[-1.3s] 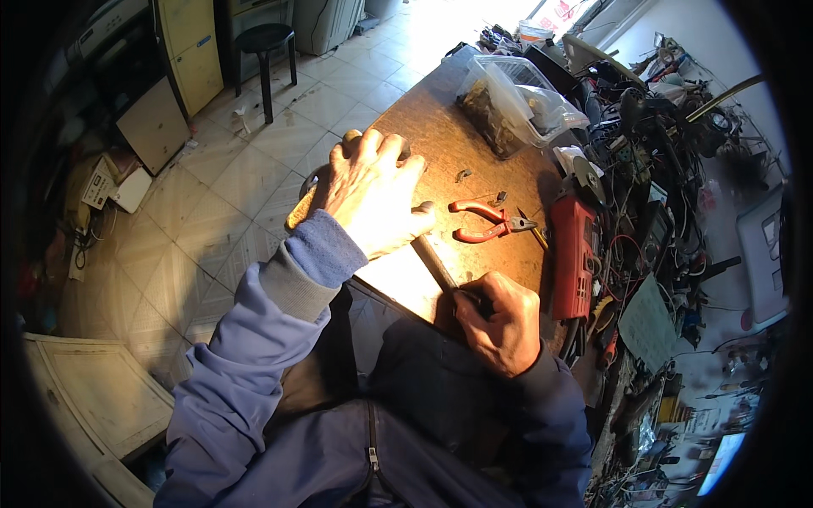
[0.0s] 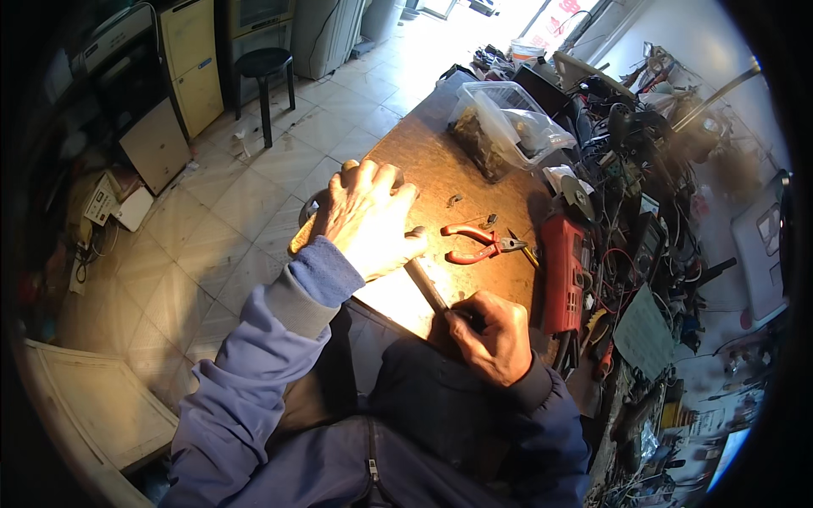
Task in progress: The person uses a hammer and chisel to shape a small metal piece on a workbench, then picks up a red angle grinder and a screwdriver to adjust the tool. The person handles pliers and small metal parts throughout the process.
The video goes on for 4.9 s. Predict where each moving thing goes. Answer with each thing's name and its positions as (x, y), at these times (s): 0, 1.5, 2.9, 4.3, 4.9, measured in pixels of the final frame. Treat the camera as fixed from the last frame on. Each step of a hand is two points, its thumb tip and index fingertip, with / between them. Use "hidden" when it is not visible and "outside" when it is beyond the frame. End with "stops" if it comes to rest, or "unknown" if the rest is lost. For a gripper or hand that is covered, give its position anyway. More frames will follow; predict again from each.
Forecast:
small dark metal piece: (455, 311) (439, 283) (460, 235) (455, 233) (451, 297)
left hand: (414, 234)/(404, 196) (409, 228)/(399, 189) (454, 245)/(458, 233) (449, 241)/(455, 226) (404, 228)/(394, 200)
right hand: (447, 317)/(458, 315) (435, 290)/(441, 287) (466, 237)/(449, 232) (461, 236)/(453, 229) (453, 302)/(456, 298)

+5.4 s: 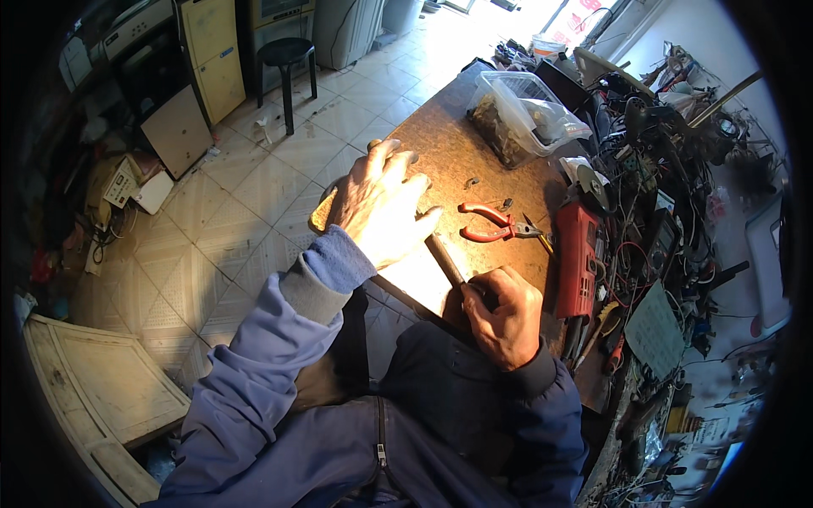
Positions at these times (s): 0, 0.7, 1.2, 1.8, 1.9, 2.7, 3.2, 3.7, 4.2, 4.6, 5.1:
small dark metal piece: (469, 287) (465, 279) (472, 286) (483, 297) (468, 275) (483, 295) (478, 286) (467, 272) (467, 270) (464, 263) (475, 283)
left hand: (433, 212)/(417, 185) (435, 211)/(425, 182) stops
right hand: (469, 292)/(476, 288) (468, 286)/(474, 282) (474, 292)/(480, 289) (481, 301)/(487, 297) (473, 284)/(477, 280) (484, 300)/(487, 297) (479, 292)/(484, 290) (469, 277)/(474, 275) (471, 281)/(478, 277) (462, 268)/(470, 264) (475, 291)/(481, 285)

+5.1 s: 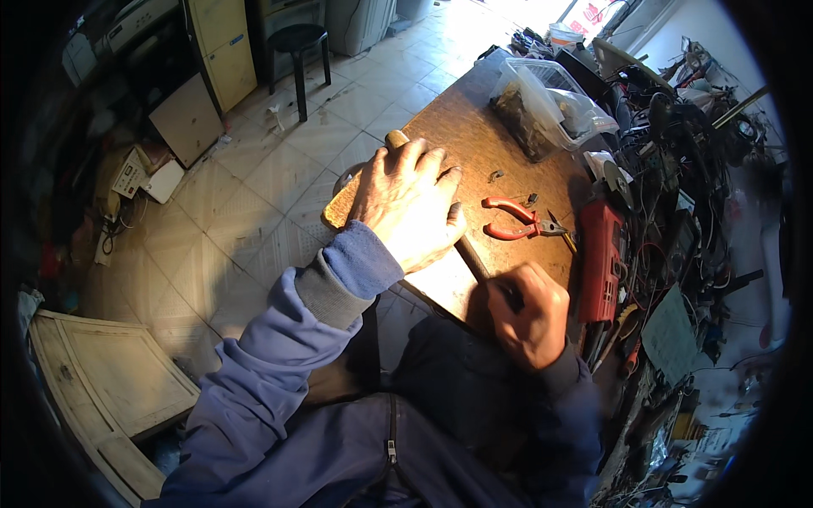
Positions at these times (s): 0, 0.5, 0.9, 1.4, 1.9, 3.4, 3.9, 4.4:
small dark metal piece: (495, 282) (510, 307) (533, 278) (532, 262) (526, 262) (525, 261) (497, 282) (497, 283)
left hand: (453, 206)/(447, 168) (450, 207)/(445, 169) (439, 208)/(440, 170) (517, 268)/(538, 239) (518, 270)/(526, 254) (514, 269)/(522, 253) (431, 184)/(416, 140) (442, 191)/(424, 153)
right hand: (495, 290)/(502, 284) (509, 311)/(515, 307) (556, 268)/(533, 281) (542, 265)/(525, 267) (533, 265)/(513, 259) (530, 271)/(523, 262) (497, 283)/(494, 284) (493, 290)/(502, 282)

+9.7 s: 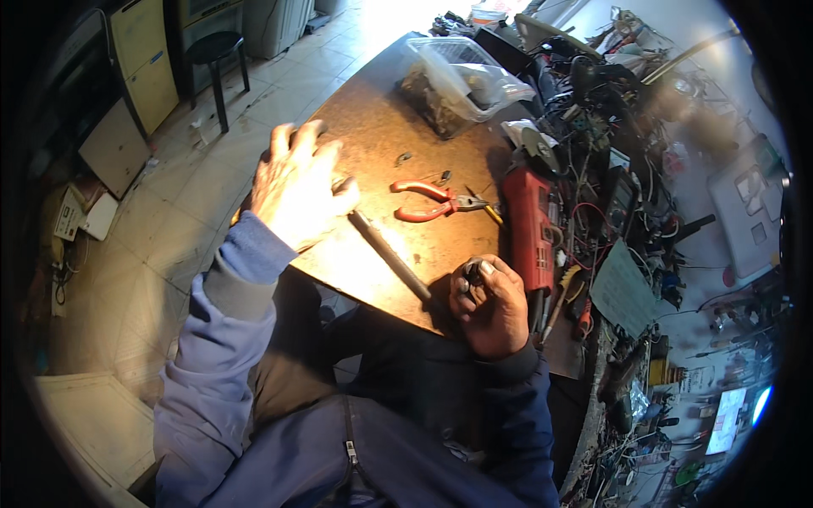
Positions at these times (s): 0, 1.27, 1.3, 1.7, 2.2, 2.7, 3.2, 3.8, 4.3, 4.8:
small dark metal piece: (474, 271) (486, 260) (482, 259) (477, 263) (468, 268) (479, 265) (488, 263) (488, 260) (425, 276) (427, 273)
right hand: (488, 264)/(472, 270) (502, 253)/(476, 266) (502, 254)/(474, 264) (487, 264)/(469, 255) (468, 280)/(477, 260) (488, 273)/(480, 260) (499, 260)/(485, 258) (499, 258)/(484, 255) (430, 281)/(433, 275) (433, 279)/(437, 269)

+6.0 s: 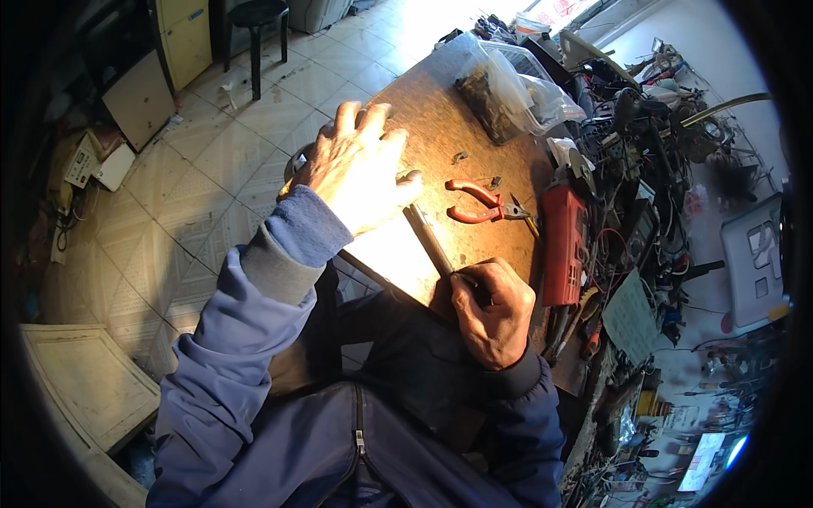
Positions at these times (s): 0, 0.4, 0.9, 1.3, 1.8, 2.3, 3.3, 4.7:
small dark metal piece: (457, 274) (457, 275) (462, 281) (461, 282) (448, 260) (447, 254) (464, 285) (462, 288)
right hand: (459, 284)/(465, 279) (460, 284)/(466, 278) (461, 289)/(470, 284) (462, 289)/(470, 286) (448, 267)/(459, 264) (450, 261)/(457, 257) (464, 293)/(470, 289) (459, 293)/(468, 287)

